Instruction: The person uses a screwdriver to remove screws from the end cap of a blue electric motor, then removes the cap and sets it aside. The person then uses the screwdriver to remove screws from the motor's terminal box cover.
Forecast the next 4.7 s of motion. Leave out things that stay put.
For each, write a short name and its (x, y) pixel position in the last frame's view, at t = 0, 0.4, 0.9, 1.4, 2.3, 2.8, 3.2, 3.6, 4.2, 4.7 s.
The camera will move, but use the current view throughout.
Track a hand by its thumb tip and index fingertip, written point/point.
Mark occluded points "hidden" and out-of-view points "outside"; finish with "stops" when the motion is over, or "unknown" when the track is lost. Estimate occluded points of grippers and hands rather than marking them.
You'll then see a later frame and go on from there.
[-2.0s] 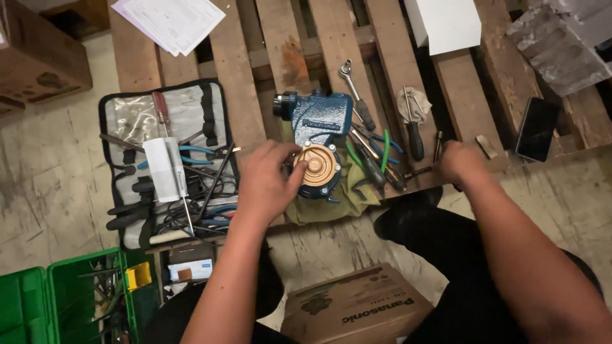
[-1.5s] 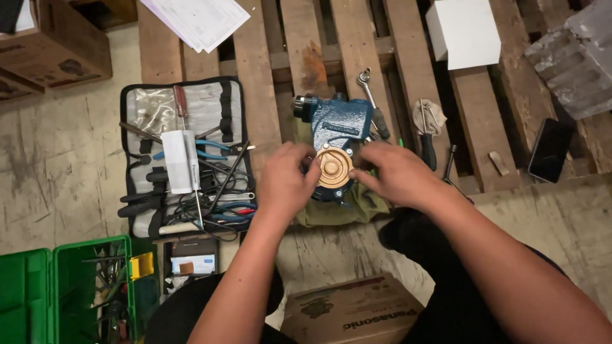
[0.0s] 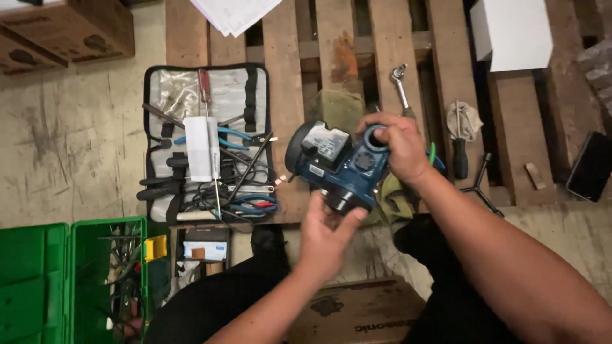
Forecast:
blue electric pump motor: (344, 164) (356, 178) (372, 178) (372, 180) (367, 175) (365, 186) (367, 176) stops
left hand: (368, 212)/(346, 198) (388, 232)/(377, 227) (364, 228)/(352, 217) (324, 209)/(322, 150) (316, 193)/(316, 183) (318, 221)/(299, 186) (323, 231)/(315, 224) (312, 239)/(314, 226) (321, 216)/(320, 226) (334, 232)/(329, 230)
right hand: (374, 133)/(357, 126) (386, 133)/(363, 142) (398, 129)/(384, 135) (400, 130)/(392, 139) unknown

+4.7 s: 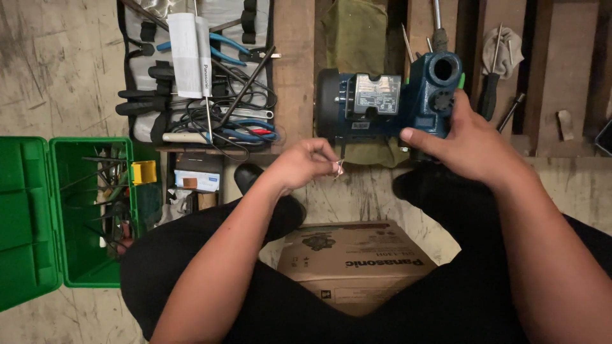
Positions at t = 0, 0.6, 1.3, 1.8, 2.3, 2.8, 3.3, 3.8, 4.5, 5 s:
left hand: (340, 167)/(334, 165) (344, 161)/(337, 164) (337, 156)/(347, 165) (346, 166)/(350, 166) (335, 159)/(336, 155) (332, 158)/(332, 152) (336, 127)/(309, 92) (338, 132)/(308, 81) (337, 131)/(316, 77) (368, 123)/(375, 70)
right hand: (406, 132)/(437, 95) (407, 133)/(438, 97) (407, 132)/(437, 98) (406, 132)/(438, 98) (408, 131)/(438, 96) (402, 134)/(439, 101) (399, 133)/(440, 103) (399, 134)/(445, 99) (487, 94)/(477, 99) (533, 125)/(525, 136)

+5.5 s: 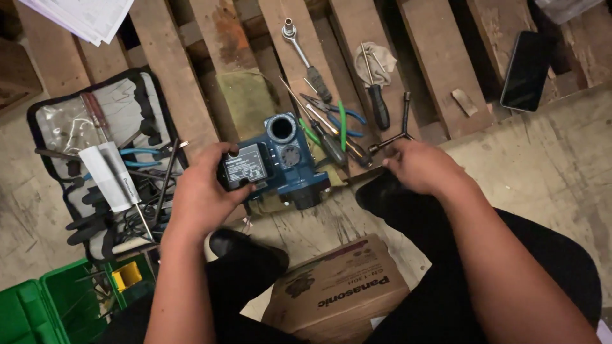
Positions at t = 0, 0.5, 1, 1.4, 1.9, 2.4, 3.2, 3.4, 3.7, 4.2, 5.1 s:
blue electric pump motor: (268, 165) (267, 165) (270, 165) (271, 164) (270, 165) (267, 166) (256, 158) (253, 161) (259, 166) (257, 165) (248, 170)
black-handled screwdriver: (375, 90) (375, 90) (376, 92) (365, 67) (439, 88) (343, 78) (204, 118) (206, 133) (215, 140) stops
right hand: (388, 162)/(391, 156) (373, 135)/(370, 107) (374, 130)/(373, 111) (385, 78)/(377, 61) (415, 49)/(416, 45) (333, 19)/(327, 5) (199, 108)/(215, 110) (201, 130)/(211, 122) (199, 131)/(205, 118) (190, 132)/(199, 124) (167, 171)/(164, 164)

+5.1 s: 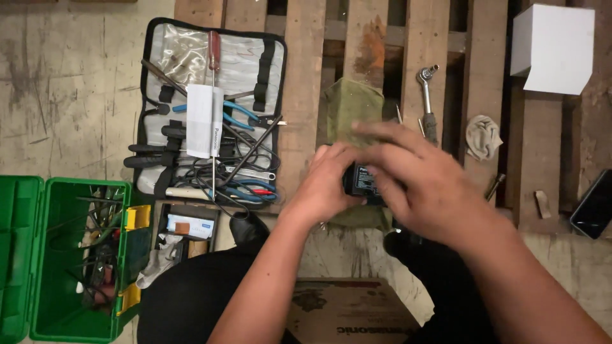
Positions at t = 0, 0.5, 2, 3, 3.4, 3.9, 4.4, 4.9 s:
blue electric pump motor: (368, 182) (380, 182) stops
black-handled screwdriver: (394, 152) (393, 153) (397, 157) (402, 156) (419, 160) (397, 200) (393, 196) (391, 197)
left hand: (364, 202)/(367, 155) (362, 202)/(368, 160) (360, 199)/(373, 157) (348, 198)/(373, 156) stops
right hand: (370, 162)/(370, 155) (397, 171)/(400, 143) (399, 179)/(403, 153) (389, 171)/(409, 134) (427, 181)/(438, 143) (412, 221)/(412, 197) (411, 215)/(410, 193) (408, 215)/(410, 194)

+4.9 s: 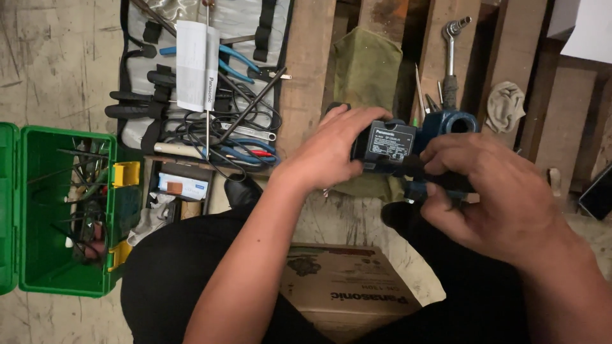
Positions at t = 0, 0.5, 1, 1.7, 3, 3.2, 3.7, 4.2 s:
right hand: (431, 188)/(437, 165) (433, 192)/(442, 162) (427, 188)/(437, 165) (410, 188)/(433, 176) (417, 192)/(430, 157) (425, 185)/(430, 159) (417, 191)/(432, 157) (423, 186)/(429, 161)

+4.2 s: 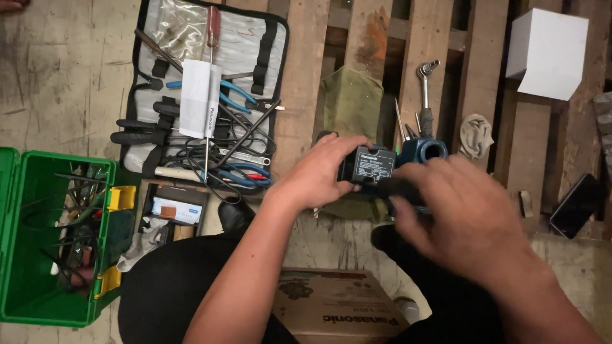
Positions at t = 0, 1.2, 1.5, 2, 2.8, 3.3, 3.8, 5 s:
black-handled screwdriver: (392, 187) (397, 191) (392, 192) (394, 188) (393, 188) (402, 185) (451, 152) (402, 140)
right hand: (400, 202)/(403, 180) (395, 206)/(413, 171) (394, 216)/(405, 179) (401, 203)/(410, 184) (402, 209)/(402, 174) (413, 206)/(412, 169) (482, 165)/(519, 132) (406, 145)/(427, 114)

